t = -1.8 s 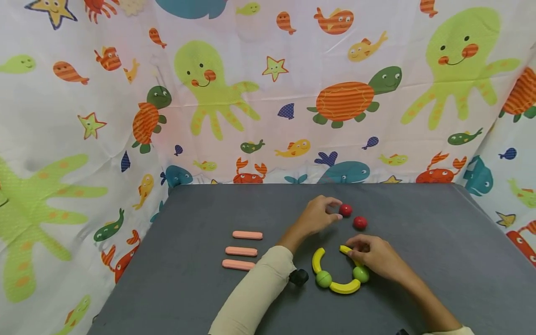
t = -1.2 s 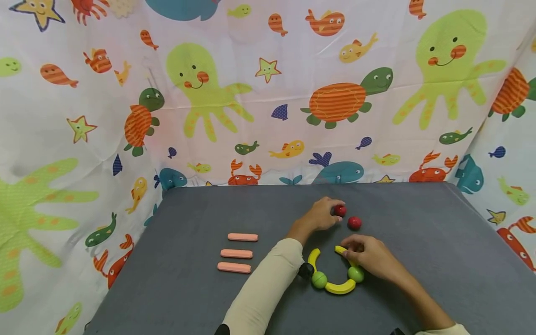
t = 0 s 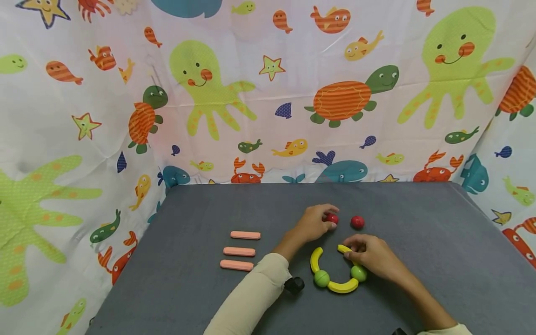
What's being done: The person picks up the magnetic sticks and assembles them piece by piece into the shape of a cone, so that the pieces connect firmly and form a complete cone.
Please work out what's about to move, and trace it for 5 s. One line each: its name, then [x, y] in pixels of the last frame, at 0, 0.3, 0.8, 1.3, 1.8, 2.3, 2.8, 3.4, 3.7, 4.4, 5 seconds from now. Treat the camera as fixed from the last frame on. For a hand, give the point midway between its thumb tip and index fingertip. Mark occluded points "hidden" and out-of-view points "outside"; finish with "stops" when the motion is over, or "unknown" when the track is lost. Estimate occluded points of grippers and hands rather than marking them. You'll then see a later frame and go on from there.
red magnetic ball: [332, 221] [328, 223] [326, 233] [327, 242] [329, 245] [329, 246] [329, 246] [329, 246] [329, 246] [329, 246] [341, 250]
green magnetic ball: [322, 278] [322, 278] [322, 278] [322, 278] [322, 278] [322, 278] [322, 278] [320, 277] [320, 277] [320, 276] [310, 262]
green magnetic ball: [358, 273] [358, 273] [358, 273] [358, 273] [358, 273] [358, 273] [358, 273] [358, 273] [358, 273] [357, 275] [346, 287]
yellow curved magnetic stick: [315, 259] [315, 259] [315, 259] [315, 259] [315, 259] [315, 259] [313, 260] [314, 258] [314, 257] [314, 258] [323, 250]
yellow curved magnetic stick: [343, 288] [343, 288] [343, 288] [343, 288] [343, 288] [343, 288] [343, 288] [341, 287] [341, 286] [341, 287] [322, 283]
yellow curved magnetic stick: [346, 250] [345, 250] [346, 249] [346, 249] [344, 249] [344, 249] [344, 248] [344, 249] [345, 249] [347, 249] [354, 271]
left hand: [339, 216] [336, 220] [332, 233] [333, 240] [335, 244] [330, 244] [322, 249] [321, 247] [322, 246] [318, 247] [284, 247]

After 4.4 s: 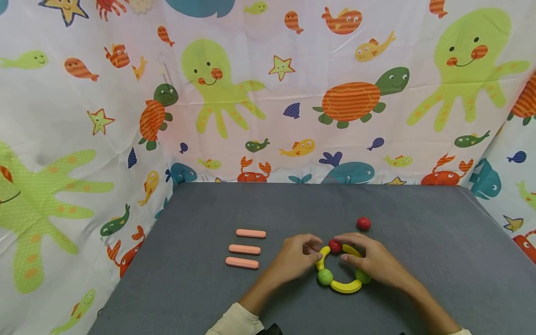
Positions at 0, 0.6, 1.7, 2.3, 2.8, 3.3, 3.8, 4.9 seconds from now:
red magnetic ball: [335, 247] [347, 251] [364, 253] [364, 253] [363, 256] [359, 257] stops
pink magnetic stick: [242, 262] [242, 262] [243, 263] [244, 263] [253, 248] [272, 234] [291, 228] [330, 219]
green magnetic ball: [325, 276] [316, 262] [332, 235] stops
green magnetic ball: [363, 276] [351, 288] [333, 267] [332, 266] [328, 265] [324, 262] [323, 262] [320, 262]
yellow curved magnetic stick: [321, 258] [329, 249] [351, 239] [351, 239] [350, 241] [349, 241] stops
yellow curved magnetic stick: [346, 288] [328, 284] [323, 250] [323, 251] [322, 248] [319, 245] stops
yellow curved magnetic stick: [353, 250] [360, 272] [353, 271] [353, 271] [348, 271] [344, 270] [344, 271] [340, 271]
left hand: [324, 247] [290, 246] [248, 259] [247, 257] [257, 247] [275, 238] [296, 231] [333, 223]
right hand: [339, 246] [344, 246] [359, 251] [360, 251] [358, 254] [355, 255] [356, 258] [352, 259]

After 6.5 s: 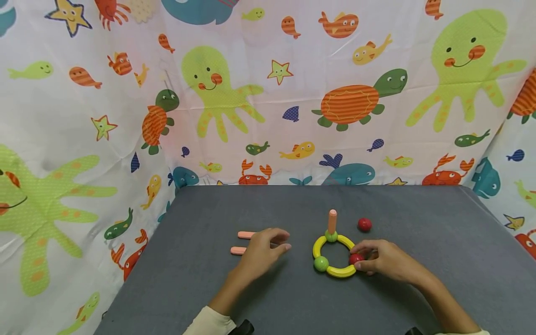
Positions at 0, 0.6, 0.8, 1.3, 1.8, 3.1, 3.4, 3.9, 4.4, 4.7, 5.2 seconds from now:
red magnetic ball: [356, 260] [360, 258] [364, 259] [354, 262] [346, 264] stops
pink magnetic stick: [239, 250] [239, 250] [239, 250] [247, 253] [254, 256] [262, 253] [270, 251] [286, 245] [302, 236] [311, 229] [312, 229]
green magnetic ball: [321, 264] [325, 262] [327, 261] [317, 253] [312, 248] stops
yellow curved magnetic stick: [317, 246] [322, 244] [324, 244] [322, 237] stops
yellow curved magnetic stick: [341, 272] [346, 270] [348, 270] [334, 267] [325, 265] stops
left hand: [292, 240] [259, 244] [247, 247] [246, 251] [252, 254] [259, 250] [268, 249] [286, 250] [305, 240] [314, 233] [316, 235]

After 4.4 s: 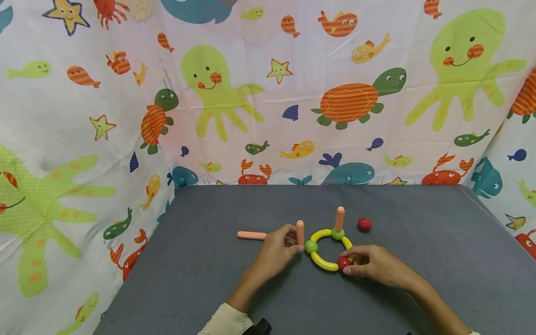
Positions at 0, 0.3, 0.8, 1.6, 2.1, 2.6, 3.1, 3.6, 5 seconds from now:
red magnetic ball: [344, 264] [344, 264] [344, 263] [344, 265] [343, 266] [338, 270] [325, 270] [317, 264] [308, 257]
pink magnetic stick: [339, 219] [339, 219] [339, 219] [339, 219] [340, 219] [346, 223] [356, 236] [357, 244] [351, 251]
pink magnetic stick: [301, 234] [309, 229] [310, 229] [311, 229] [312, 230] [316, 227] [323, 223] [331, 221] [335, 223]
green magnetic ball: [338, 234] [338, 234] [338, 234] [338, 234] [338, 234] [345, 240] [351, 251] [352, 259] [345, 265]
green magnetic ball: [311, 247] [311, 247] [311, 247] [312, 248] [312, 247] [313, 244] [319, 238] [326, 235] [328, 235]
yellow curved magnetic stick: [348, 244] [348, 244] [348, 244] [349, 249] [350, 251] [351, 259] [343, 271] [337, 273] [325, 271]
yellow curved magnetic stick: [321, 234] [321, 234] [321, 234] [323, 233] [323, 233] [329, 235] [337, 239] [342, 242] [341, 244]
yellow curved magnetic stick: [323, 264] [323, 264] [323, 264] [324, 264] [323, 265] [320, 264] [313, 255] [312, 250] [313, 239]
left hand: [304, 239] [314, 233] [316, 234] [316, 241] [316, 243] [316, 240] [321, 233] [329, 232] [295, 231]
right hand: [342, 264] [342, 263] [342, 263] [345, 235] [339, 233] [343, 237] [349, 249] [351, 260] [346, 266]

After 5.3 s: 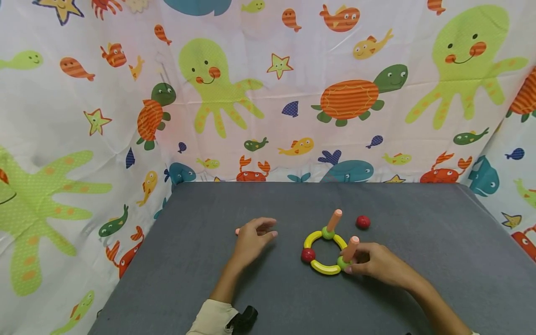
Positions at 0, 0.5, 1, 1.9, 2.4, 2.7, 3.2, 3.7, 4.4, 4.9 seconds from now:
pink magnetic stick: [238, 232] [238, 232] [259, 234] [269, 232] [289, 232] [298, 236] [307, 236] [311, 239] stops
left hand: [278, 226] [257, 220] [261, 228] [271, 231] [292, 234] [302, 237] [313, 239] [315, 241] stops
right hand: [345, 264] [345, 264] [345, 264] [345, 264] [345, 264] [345, 264] [345, 265] [345, 265] [347, 263] [353, 233]

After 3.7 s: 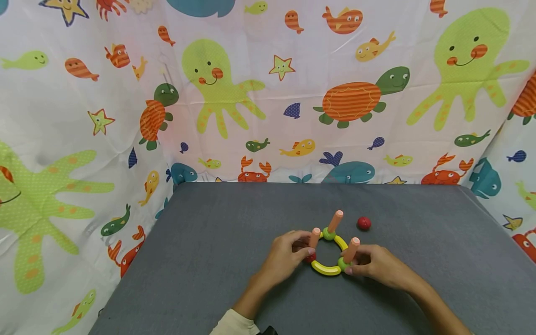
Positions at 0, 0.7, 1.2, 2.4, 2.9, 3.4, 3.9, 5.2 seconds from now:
red magnetic ball: [363, 223] [363, 223] [363, 223] [358, 198] [358, 196] [358, 196] [362, 203] [352, 207]
right hand: [346, 266] [349, 264] [354, 234] [356, 202] [357, 198] [356, 196] [358, 202] [351, 206]

